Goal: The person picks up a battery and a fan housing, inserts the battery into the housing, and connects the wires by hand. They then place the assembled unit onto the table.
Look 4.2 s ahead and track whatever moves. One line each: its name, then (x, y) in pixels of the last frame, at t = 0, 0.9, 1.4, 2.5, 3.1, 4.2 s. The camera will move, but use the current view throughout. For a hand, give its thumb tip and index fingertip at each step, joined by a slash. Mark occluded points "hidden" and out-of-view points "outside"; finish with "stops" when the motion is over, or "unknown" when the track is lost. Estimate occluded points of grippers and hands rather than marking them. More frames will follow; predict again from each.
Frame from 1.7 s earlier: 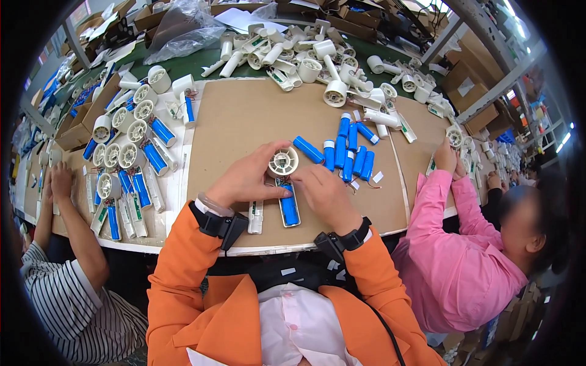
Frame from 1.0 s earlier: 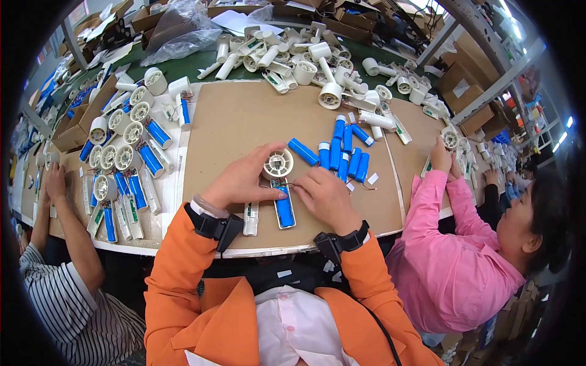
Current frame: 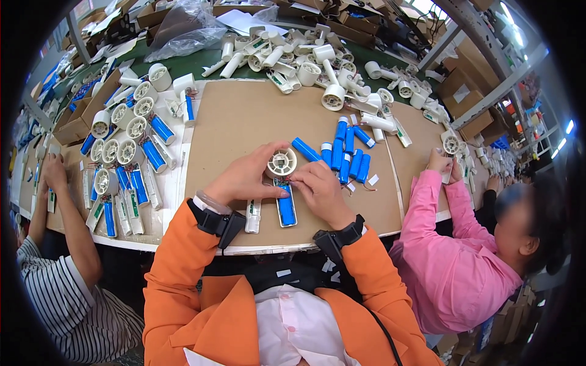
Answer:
white fan housing with blue battery: (284, 185) (281, 185) (281, 185) (246, 165) (111, 102) (114, 121)
left hand: (283, 196)/(285, 147) (279, 193)/(285, 147) (269, 201)/(271, 165) (235, 186)/(227, 153) (119, 106)/(108, 106) (261, 142)/(260, 124)
right hand: (295, 182)/(295, 177) (313, 173)/(309, 167) (312, 169)/(309, 163) (308, 175)/(306, 172) (309, 176)/(305, 172) (357, 102)/(362, 88)

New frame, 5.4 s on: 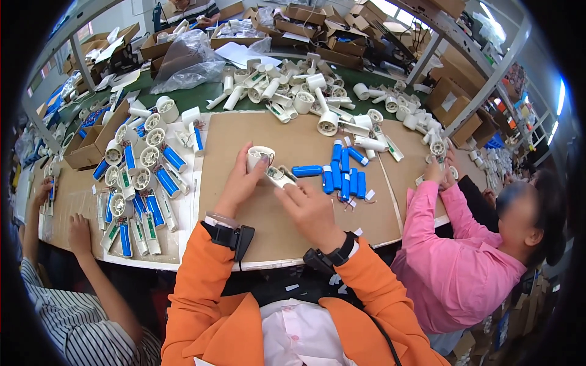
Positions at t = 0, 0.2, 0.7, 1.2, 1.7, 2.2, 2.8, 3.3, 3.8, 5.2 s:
white fan housing: (271, 169) (271, 177) (273, 190) (276, 188) (288, 195) stops
white handle cover with green circuit board: (287, 177) (297, 192) (300, 195) (260, 223) stops
blue cylindrical battery: (307, 171) (307, 171) (307, 171) (307, 171) (302, 165) (283, 178) (265, 165) stops
left hand: (264, 160)/(251, 142) (267, 172)/(258, 149) (266, 184)/(266, 155) (267, 185)/(267, 154) (264, 167)/(258, 145) (275, 170)/(283, 170) (266, 165)/(265, 157) (272, 166)/(271, 157) (268, 164)/(263, 160) (271, 166)/(268, 160)
right hand: (289, 200)/(280, 190) (284, 216)/(276, 202) (309, 209)/(306, 188) (295, 227)/(287, 209) (309, 173)/(306, 162) (291, 169)/(291, 159) (279, 186)/(281, 172) (281, 184)/(277, 175) (282, 185)/(279, 178) (286, 181)/(287, 177)

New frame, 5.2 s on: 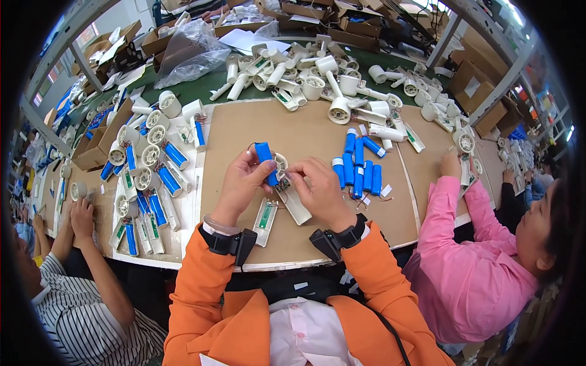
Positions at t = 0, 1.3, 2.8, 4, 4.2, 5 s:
blue cylindrical battery: (266, 164) (267, 164) (287, 203) (308, 212) (304, 217) (296, 212)
left hand: (273, 160)/(271, 154) (273, 160)/(272, 154) (275, 194)/(290, 171) (290, 196)/(282, 149) (285, 195)/(283, 149) (277, 197)/(286, 153)
right hand: (290, 177)/(291, 173) (286, 182)/(287, 178) (289, 239)/(286, 178) (313, 235)/(300, 190) (310, 239)/(295, 196) (300, 235)/(292, 191)

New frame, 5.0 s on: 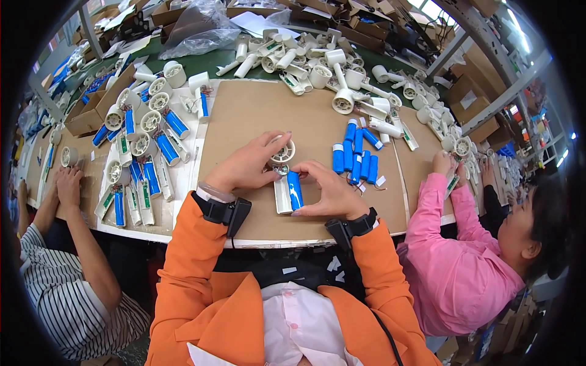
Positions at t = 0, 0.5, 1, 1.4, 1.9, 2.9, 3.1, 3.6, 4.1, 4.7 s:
blue cylindrical battery: (295, 191) (288, 195) (285, 194) (284, 194) stops
left hand: (276, 176)/(291, 133) (274, 180)/(292, 135) (273, 177)/(292, 135) (272, 176)/(290, 135) (281, 190)/(291, 138) (287, 200)/(293, 141) stops
right hand: (297, 214)/(293, 170) (291, 215)/(288, 176) (288, 215)/(285, 175) (287, 216)/(288, 175) (279, 219)/(285, 178) (303, 183)/(297, 173) (299, 181)/(296, 179) (297, 178)/(299, 176) stops

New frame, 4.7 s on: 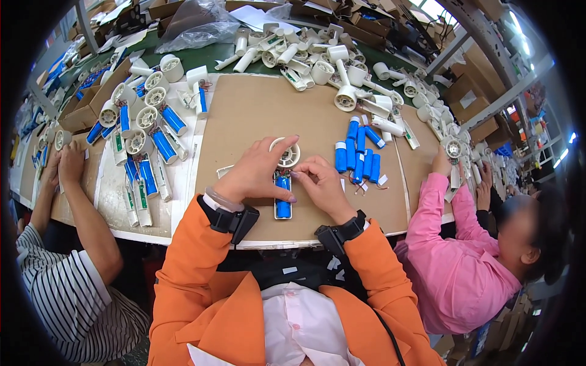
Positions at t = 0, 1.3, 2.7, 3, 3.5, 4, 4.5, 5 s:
white fan housing: (284, 177) (277, 177) (98, 148) (97, 154) (103, 174) stops
left hand: (291, 201)/(295, 138) (289, 177)/(274, 124) (108, 155)/(87, 145) (102, 151)/(81, 141) unknown
right hand: (295, 175)/(295, 170) (319, 156)/(316, 152) (304, 167)/(305, 166) (301, 166)/(301, 165) (313, 174)/(313, 172) (314, 169)/(314, 168) stops

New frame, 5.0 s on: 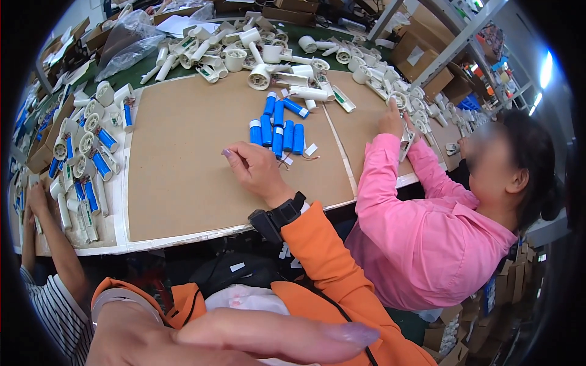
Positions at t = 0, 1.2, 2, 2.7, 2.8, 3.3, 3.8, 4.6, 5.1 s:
white fan housing: (265, 78) (265, 78) (265, 78) (261, 76) (261, 76) (241, 95) (197, 130) (203, 163) (212, 158)
white handle cover with wires: hidden hidden hidden hidden hidden hidden hidden (230, 203) (202, 203)
left hand: outside/(298, 349) (250, 356)/(289, 336) (257, 353)/(290, 334) (113, 119)/(158, 110) (125, 122)/(167, 116) (160, 120)/(187, 121) (195, 138)/(187, 116) (195, 146)/(201, 139) (203, 150)/(203, 131)
right hand: (226, 153)/(228, 153) (229, 152)/(231, 152) (232, 153)/(233, 153) (249, 88)/(259, 75) (252, 80)/(262, 63) (237, 108)/(244, 84) (196, 146)/(208, 122) (232, 205)/(233, 180) (237, 158)/(232, 146)

